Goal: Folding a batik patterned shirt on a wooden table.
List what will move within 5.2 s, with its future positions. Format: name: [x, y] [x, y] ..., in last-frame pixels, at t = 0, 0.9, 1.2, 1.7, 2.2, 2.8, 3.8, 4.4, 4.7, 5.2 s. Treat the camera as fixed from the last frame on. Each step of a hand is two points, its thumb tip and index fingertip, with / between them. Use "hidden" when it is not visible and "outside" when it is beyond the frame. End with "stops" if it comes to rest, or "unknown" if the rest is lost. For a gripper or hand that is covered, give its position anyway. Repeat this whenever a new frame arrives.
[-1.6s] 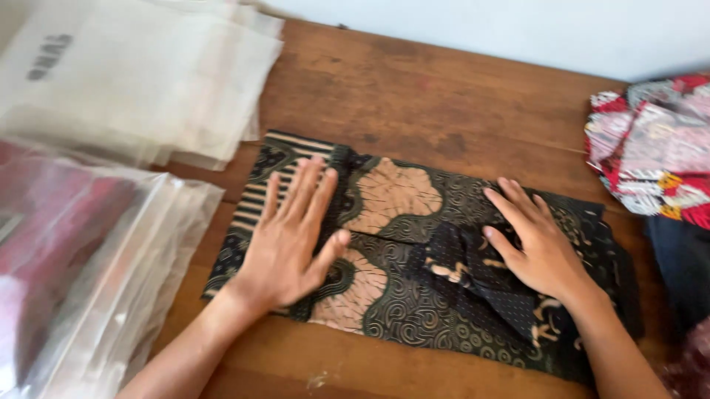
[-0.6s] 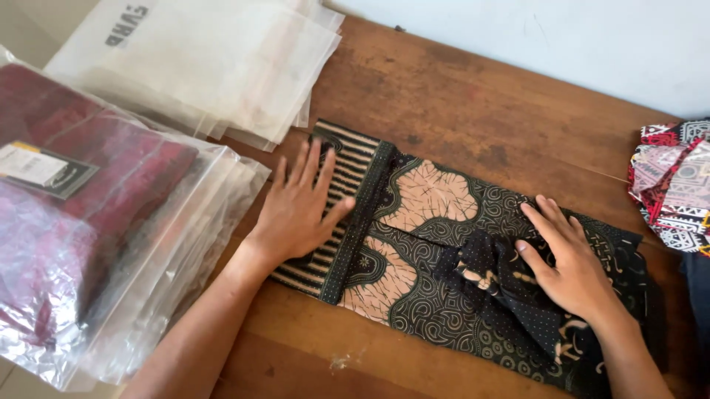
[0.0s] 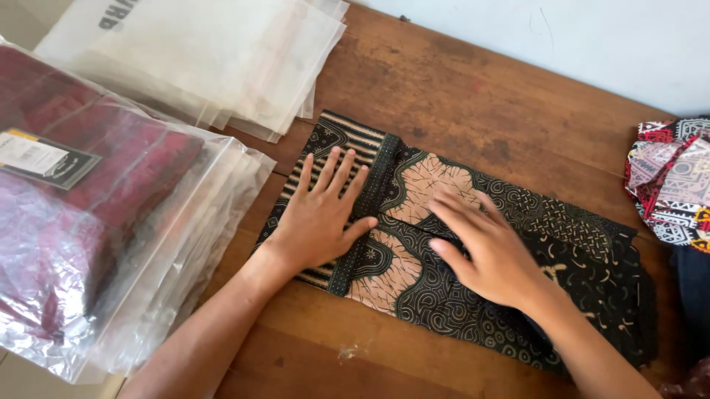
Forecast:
left hand: [376, 219]/[362, 165] [393, 268]/[344, 187] [368, 222]/[315, 166] [363, 225]/[322, 165] [387, 276]/[359, 197] stops
right hand: [434, 240]/[429, 198] [324, 148]/[321, 111] [325, 161]/[315, 131] [397, 183]/[397, 139] [371, 203]/[366, 159] [376, 188]/[370, 154] [305, 169]/[301, 139] [316, 156]/[317, 128] [333, 157]/[331, 128] [459, 212]/[456, 171]

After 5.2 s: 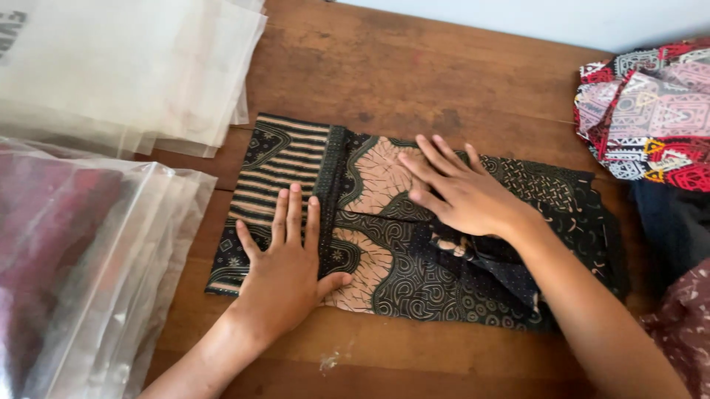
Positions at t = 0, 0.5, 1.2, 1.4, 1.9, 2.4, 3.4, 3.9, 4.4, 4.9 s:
black and tan batik shirt: [419, 231] [419, 231] [419, 231] [419, 231] [419, 231] [434, 231] [481, 237] [533, 232] [529, 244] [456, 257]
left hand: [354, 272]/[309, 201] [351, 274]/[310, 201] [355, 272]/[313, 203] [355, 272]/[312, 204] [362, 281]/[316, 204] [283, 205]/[236, 174] [337, 240]/[353, 187] [406, 288]/[408, 232] [504, 287]/[516, 221] [462, 316]/[450, 248]
right hand: [409, 193]/[401, 151] [541, 198]/[549, 162] [341, 239]/[351, 173] [365, 217]/[366, 161] [387, 205]/[398, 148] [301, 214]/[311, 157] [373, 167]/[364, 164] [642, 214]/[618, 202] [592, 207]/[604, 213] [488, 169]/[491, 174]

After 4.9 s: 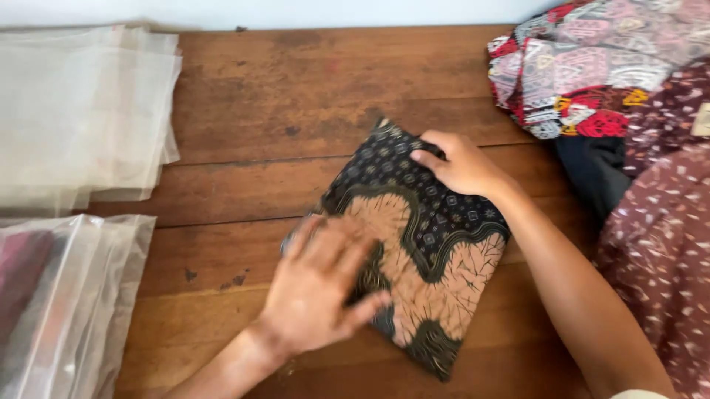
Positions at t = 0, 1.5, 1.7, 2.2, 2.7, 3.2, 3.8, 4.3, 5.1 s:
black and tan batik shirt: [405, 244] [403, 238] [395, 235] [388, 240] [391, 228] [391, 230] [403, 234] stops
left hand: [390, 292]/[375, 232] [394, 262]/[382, 189] [364, 246]/[330, 184] [361, 146]/[338, 137] [342, 130]/[341, 132] [336, 144]/[325, 140] [428, 167]/[431, 135] [494, 191]/[494, 190] [500, 188]/[504, 180]
right hand: [416, 156]/[421, 161] [384, 214]/[381, 160] [401, 190]/[399, 143] [443, 162]/[459, 154] [464, 160]/[469, 151] [463, 154]/[464, 143] [489, 186]/[480, 138] [477, 267]/[494, 275] [478, 290]/[491, 314]

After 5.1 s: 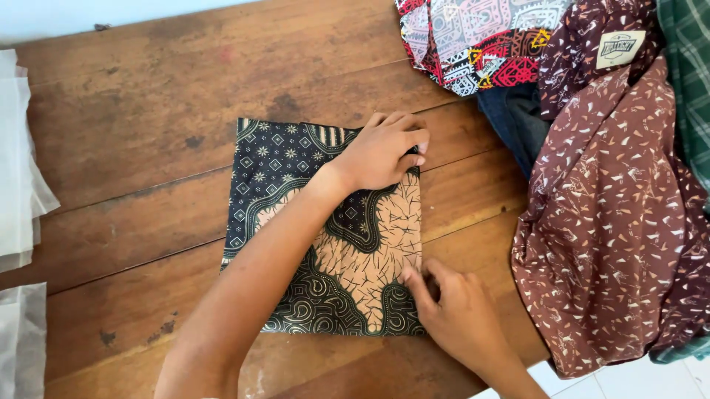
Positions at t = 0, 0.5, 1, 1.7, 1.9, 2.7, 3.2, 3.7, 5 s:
black and tan batik shirt: [328, 228] [330, 227] [327, 227] [331, 231] [330, 233] [325, 240] [319, 231] [323, 230] [320, 246]
left hand: [416, 162]/[417, 153] [422, 164]/[428, 141] [424, 164]/[426, 135] [423, 163]/[424, 133] [417, 153]/[423, 123] [311, 130]/[286, 117] [242, 133]/[239, 133] [256, 156]/[245, 166] [238, 168]/[228, 169]
right hand: [409, 274]/[426, 294] [413, 266]/[432, 283] [399, 338]/[413, 280] [395, 260]/[428, 216] [399, 205]/[419, 166] [386, 199]/[413, 137] [393, 157]/[408, 124] [385, 153]/[397, 133] [401, 182]/[403, 182]

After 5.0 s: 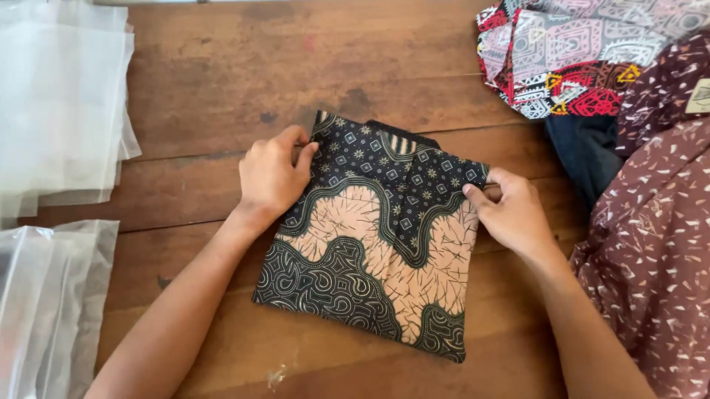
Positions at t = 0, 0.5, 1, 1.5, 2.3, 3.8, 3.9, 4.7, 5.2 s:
black and tan batik shirt: [375, 235] [373, 239] [367, 241] [369, 238] [366, 234] [375, 234] [379, 234] [355, 233] [357, 245]
left hand: [314, 148]/[304, 148] [391, 243]/[385, 174] [422, 319]/[421, 238] [304, 186]/[292, 178] [285, 183]/[268, 193] [369, 252]/[357, 191] [352, 248]/[323, 180] [331, 143]/[297, 121] [317, 153]/[305, 155]
right hand: [466, 188]/[467, 188] [409, 224]/[419, 167] [402, 200]/[404, 152] [311, 123]/[316, 116] [298, 111]/[323, 118] [343, 176]/[334, 129] [341, 176]/[335, 130] [401, 182]/[435, 156] [422, 185]/[434, 173]

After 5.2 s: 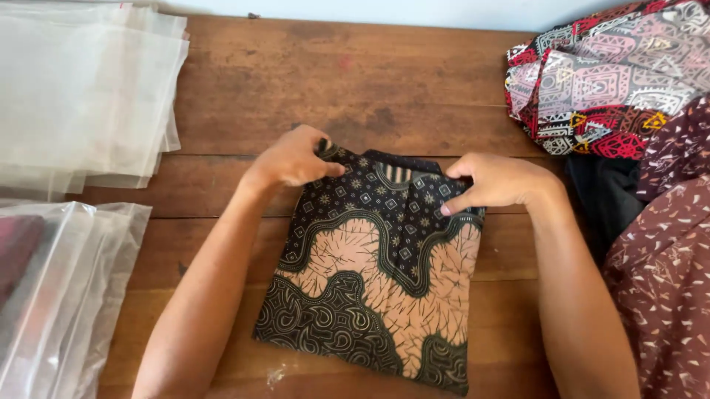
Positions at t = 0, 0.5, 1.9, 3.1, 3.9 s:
black and tan batik shirt: [372, 266] [393, 215] [380, 214] [415, 238] [375, 243]
left hand: [341, 173]/[330, 173] [339, 144]/[326, 146] [354, 144]/[347, 116] [337, 213]/[318, 190] [375, 185]/[358, 125]
right hand: [441, 214]/[454, 202] [448, 151]/[454, 140] [401, 170]/[414, 121] [451, 191]/[470, 173] [401, 172]/[416, 134]

